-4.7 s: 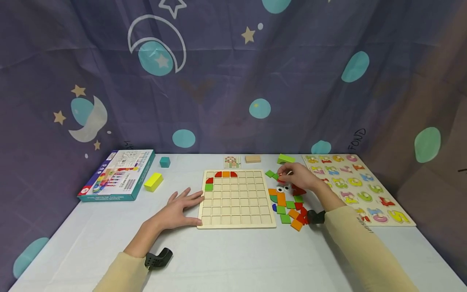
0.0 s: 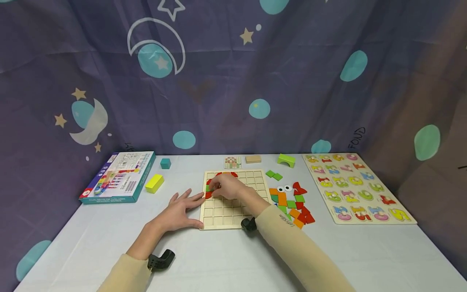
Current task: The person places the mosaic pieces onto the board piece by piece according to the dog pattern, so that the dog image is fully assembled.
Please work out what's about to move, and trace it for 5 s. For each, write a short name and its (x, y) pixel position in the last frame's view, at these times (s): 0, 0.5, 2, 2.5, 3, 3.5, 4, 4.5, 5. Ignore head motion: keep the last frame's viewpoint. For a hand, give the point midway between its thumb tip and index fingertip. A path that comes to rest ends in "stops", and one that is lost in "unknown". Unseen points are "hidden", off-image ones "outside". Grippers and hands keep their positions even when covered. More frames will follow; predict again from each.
white eye mosaic tile: (281, 189) (281, 189) (281, 189) (280, 187) (266, 179) (245, 181) (231, 181) (223, 181) (219, 180)
right hand: (217, 194) (250, 178) (286, 189) (286, 187) (270, 180) (250, 180) (236, 180) (229, 178) (224, 179)

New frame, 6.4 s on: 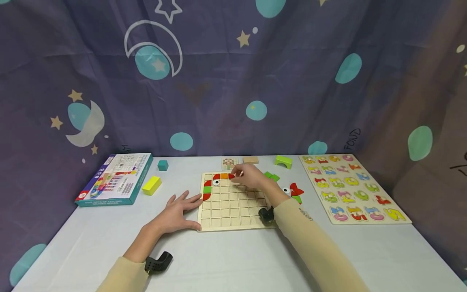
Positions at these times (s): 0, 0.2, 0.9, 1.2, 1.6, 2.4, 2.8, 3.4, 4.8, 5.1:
white eye mosaic tile: (285, 191) (285, 191) (285, 191) (285, 191) (286, 190) (278, 185) (260, 184) (239, 181) (231, 182) (232, 182)
right hand: (238, 179) (247, 177) (283, 185) (288, 189) (290, 192) (282, 188) (265, 186) (245, 182) (240, 183) (250, 183)

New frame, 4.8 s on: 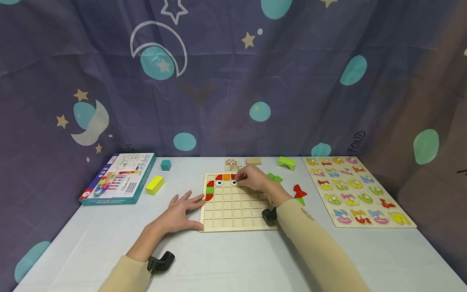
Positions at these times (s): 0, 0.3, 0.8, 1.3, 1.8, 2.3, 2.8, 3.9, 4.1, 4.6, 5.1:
red triangle mosaic piece: hidden hidden hidden (298, 195) (298, 195) (299, 195) (299, 196) (282, 189) (269, 187) (244, 184) (228, 183)
right hand: (243, 184) (253, 184) (279, 183) (296, 189) (302, 196) (303, 197) (304, 197) (289, 188) (277, 186) (252, 182) (235, 180)

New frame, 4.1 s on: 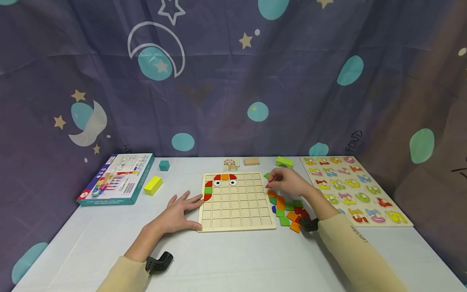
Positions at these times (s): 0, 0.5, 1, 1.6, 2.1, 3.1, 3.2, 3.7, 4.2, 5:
red triangle mosaic piece: (267, 187) (242, 184) (226, 183) stops
right hand: (275, 185) (250, 182) (234, 180) (230, 182) (230, 184) (241, 176) (246, 176) (272, 176) (281, 178) (285, 178)

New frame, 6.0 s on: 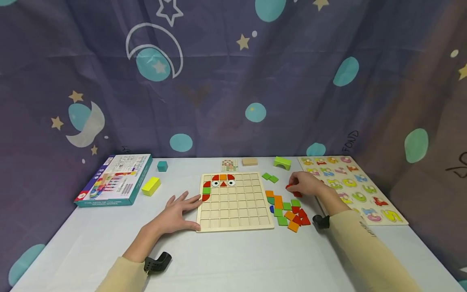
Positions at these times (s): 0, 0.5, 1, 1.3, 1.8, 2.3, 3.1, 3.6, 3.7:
red quarter-circle mosaic piece: (290, 187) (285, 187) (278, 184) (268, 186) (247, 187) (235, 188) (232, 189) stops
right hand: (296, 188) (289, 186) (280, 184) (271, 183) (252, 185) (240, 186) (236, 190) stops

